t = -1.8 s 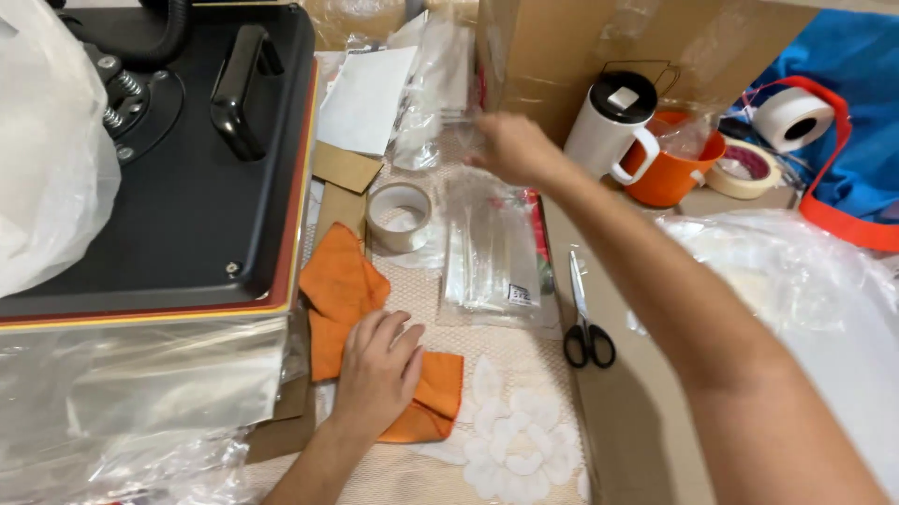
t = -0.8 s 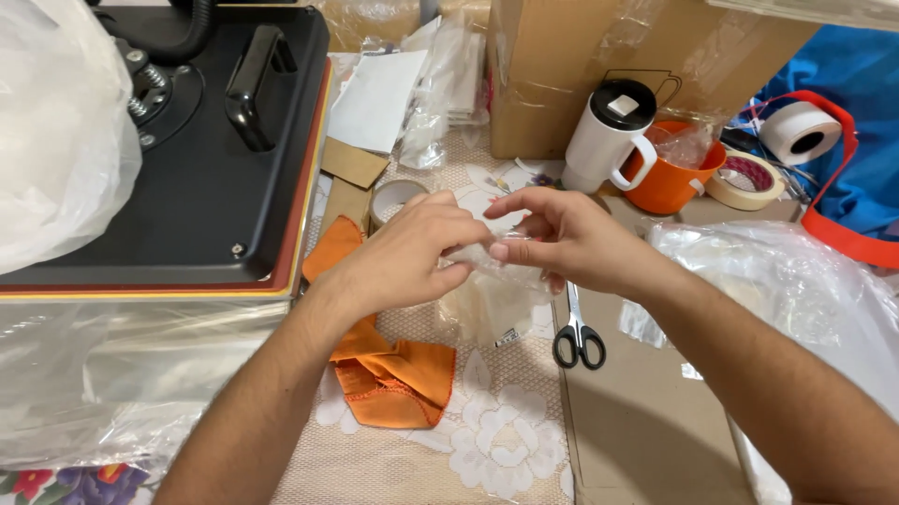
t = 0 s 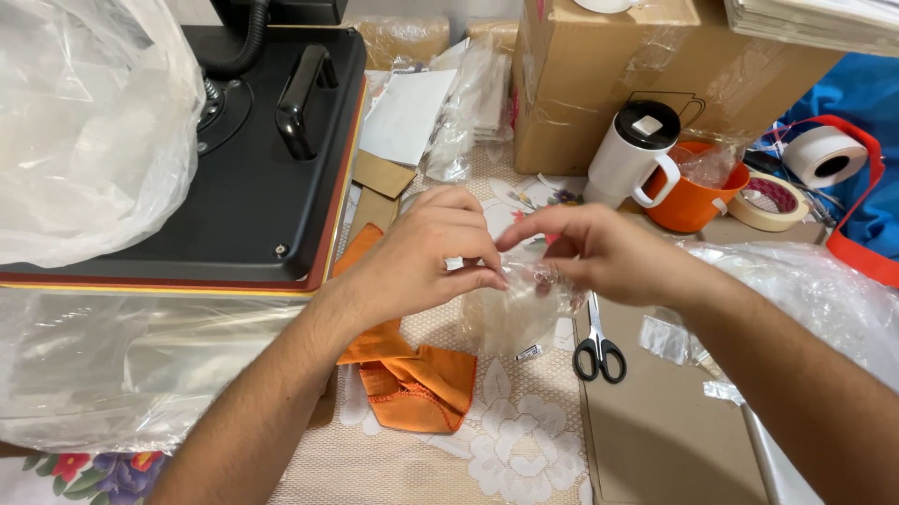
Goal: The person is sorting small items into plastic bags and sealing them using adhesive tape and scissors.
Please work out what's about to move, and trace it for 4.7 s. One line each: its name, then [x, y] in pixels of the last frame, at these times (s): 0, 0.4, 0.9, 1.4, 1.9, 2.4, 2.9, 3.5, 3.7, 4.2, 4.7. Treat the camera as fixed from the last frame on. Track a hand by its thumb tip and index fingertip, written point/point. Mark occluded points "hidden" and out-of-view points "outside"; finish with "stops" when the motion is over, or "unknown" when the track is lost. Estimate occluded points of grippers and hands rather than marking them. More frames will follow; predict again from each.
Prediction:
labelled pack of small clear bags: [513, 306] [517, 309] [526, 305] [505, 319] [499, 334] [507, 335] [497, 338] [466, 317] [458, 323] [454, 315] [464, 314]
torn strip of clear plastic: hidden hidden hidden hidden [577, 238] [512, 235] [675, 75] [230, 133] hidden hidden hidden
left hand: [508, 278]/[492, 276] [508, 282]/[486, 278] [515, 280]/[477, 292] [547, 309]/[534, 259] [546, 332]/[538, 325] [557, 310]/[557, 301] [546, 301]/[538, 318] [457, 242]/[461, 239] [429, 233]/[434, 227] [430, 231]/[436, 239] [470, 234]/[474, 236]
right hand: [532, 271]/[506, 250] [527, 269]/[516, 271] [563, 228]/[555, 234] [552, 241]/[536, 227] [600, 174]/[591, 185] [532, 265]/[511, 212] [643, 108]/[648, 100] [262, 116]/[280, 123] [87, 56]/[95, 77] [123, 83]/[95, 106] [493, 290]/[485, 265]

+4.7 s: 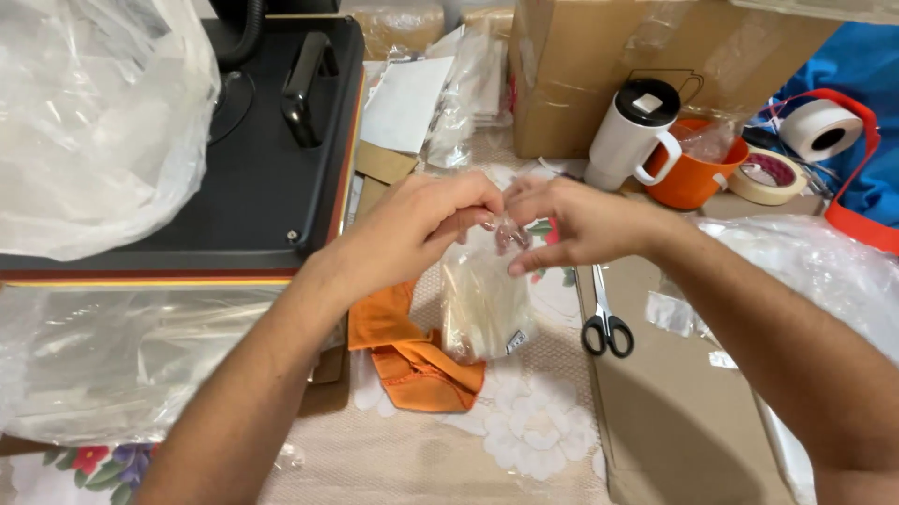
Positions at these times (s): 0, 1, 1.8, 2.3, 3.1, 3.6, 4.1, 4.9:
labelled pack of small clear bags: [485, 295] [540, 209] [500, 186] stops
black-handled scissors: [604, 316] [604, 316] [604, 316] [604, 316] [604, 316] [604, 316] [604, 316] [541, 294]
clear plastic scrap: hidden [487, 253] [464, 250] [472, 239] [9, 46] hidden hidden hidden
white plastic shopping bag: [95, 126] [95, 126] [95, 126] [95, 126] [41, 100] [81, 18] hidden hidden
left hand: [490, 214]/[494, 215] [550, 155]/[522, 157] [455, 157]/[446, 158] [469, 173]/[453, 152] outside outside [485, 364]/[485, 318] [552, 353]/[565, 335]
right hand: [512, 271]/[503, 246] [607, 133]/[617, 136] [471, 269]/[474, 238] [489, 246]/[489, 242] [39, 50]/[113, 85] [16, 83]/[7, 106] [680, 249]/[679, 238] [579, 272]/[585, 227]

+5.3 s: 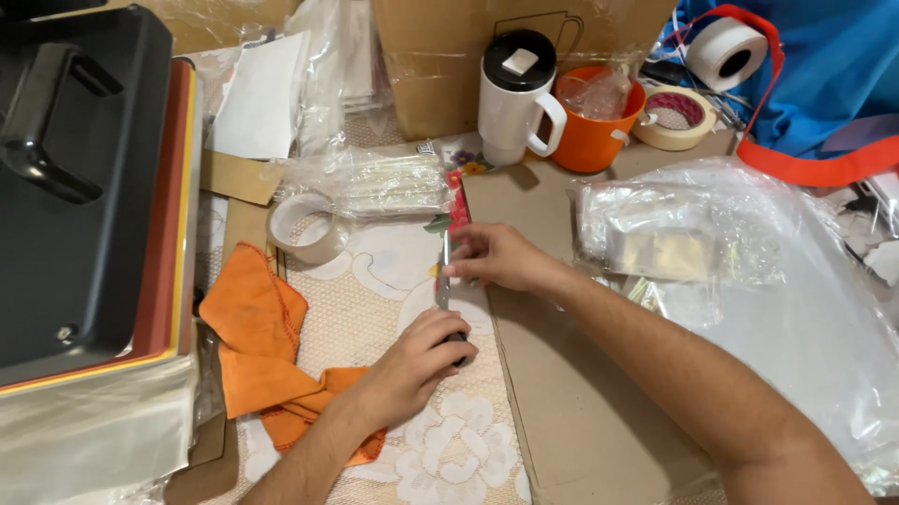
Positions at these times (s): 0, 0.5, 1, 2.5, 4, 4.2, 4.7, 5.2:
orange cloth: [274, 362] [274, 362] [274, 362] [251, 381] [251, 361] stops
black-handled scissors: [444, 302] [448, 292] [410, 257] stops
small clear plastic bag: [583, 297] [583, 297] [583, 297] [583, 297] [470, 335] [467, 323] [470, 327] [451, 317]
left hand: [458, 362]/[469, 358] [456, 363]/[471, 360] outside outside/[368, 501] [467, 331]/[463, 322] [453, 322]/[445, 320] [464, 340]/[453, 329] [478, 353]/[447, 340]
right hand: [446, 268]/[449, 240] [469, 223]/[465, 233] outside [780, 207]/[789, 180] [469, 316]/[473, 305] [485, 312]/[486, 303] [494, 310]/[495, 301] [484, 323]/[492, 323]

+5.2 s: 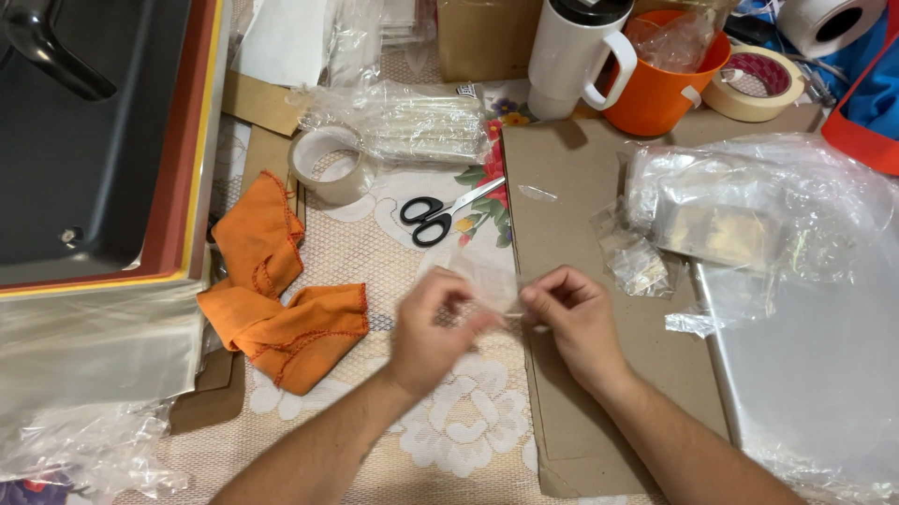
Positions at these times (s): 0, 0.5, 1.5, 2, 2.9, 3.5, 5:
small clear plastic bag: [485, 281] [477, 282] [460, 342] [466, 347] [482, 356] stops
small clear plastic bag: [636, 267] [636, 267] [636, 267] [636, 267] [611, 233] [531, 284] [436, 333]
left hand: [512, 322]/[480, 304] [396, 261]/[398, 256] [449, 376]/[441, 294] [455, 403]/[444, 317] [511, 283]/[514, 237] [543, 265]/[553, 259] [382, 326]/[367, 331]
right hand: [518, 291]/[526, 293] [553, 273]/[568, 273] [499, 341]/[496, 328] [560, 288]/[562, 260] [607, 235]/[620, 221] [551, 274]/[561, 259] [496, 350]/[503, 345]

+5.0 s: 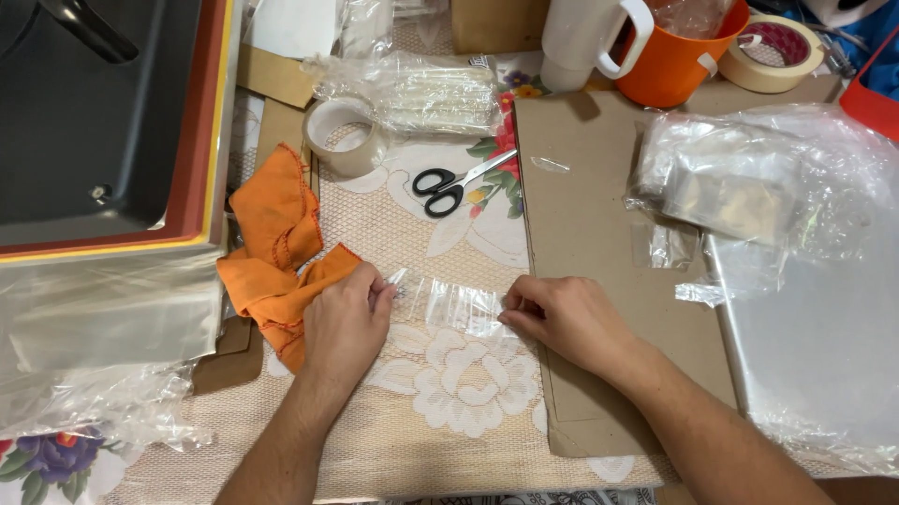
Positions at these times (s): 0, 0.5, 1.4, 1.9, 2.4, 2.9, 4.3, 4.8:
small clear plastic bag: [447, 302] [454, 302] [469, 301] stops
large clear plastic bag: hidden hidden hidden hidden outside outside outside [301, 243]
stack of clear plastic sheets: [105, 330] [105, 330] [69, 332] [45, 291] outside outside [32, 306] [66, 348]
left hand: [394, 293]/[380, 298] [488, 362]/[469, 276] [28, 399]/[23, 406] outside outside outside outside [228, 295]/[255, 266]
right hand: [506, 316]/[513, 311] [497, 319]/[509, 312] outside [22, 326]/[3, 317] outside outside outside [295, 476]/[279, 409]

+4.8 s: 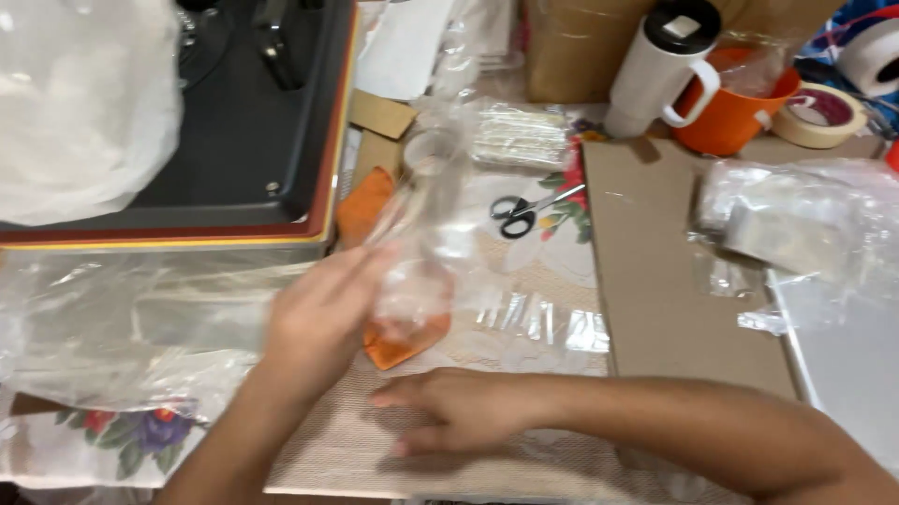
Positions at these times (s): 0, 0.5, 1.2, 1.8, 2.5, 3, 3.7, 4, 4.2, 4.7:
large clear plastic bag: [428, 238] [486, 236] [492, 233] [512, 208] [595, 217] [613, 291] [598, 336] [598, 316] [612, 315] [603, 295]
left hand: [363, 278]/[390, 254] [468, 333]/[474, 244] [438, 232]/[447, 225] [477, 207]/[474, 201] [473, 217]/[535, 192] [497, 274]/[487, 252] [492, 340]/[480, 265] [482, 341]/[488, 242] [489, 346]/[491, 241] [497, 336]/[503, 235]
right hand: [396, 453]/[371, 398] [587, 258]/[580, 230] [522, 227]/[518, 158] [550, 193]/[561, 140] [632, 174]/[638, 151] [746, 273]/[763, 256] [713, 390]/[720, 287] [721, 387]/[721, 286] [738, 388]/[748, 277] [706, 344]/[683, 314]

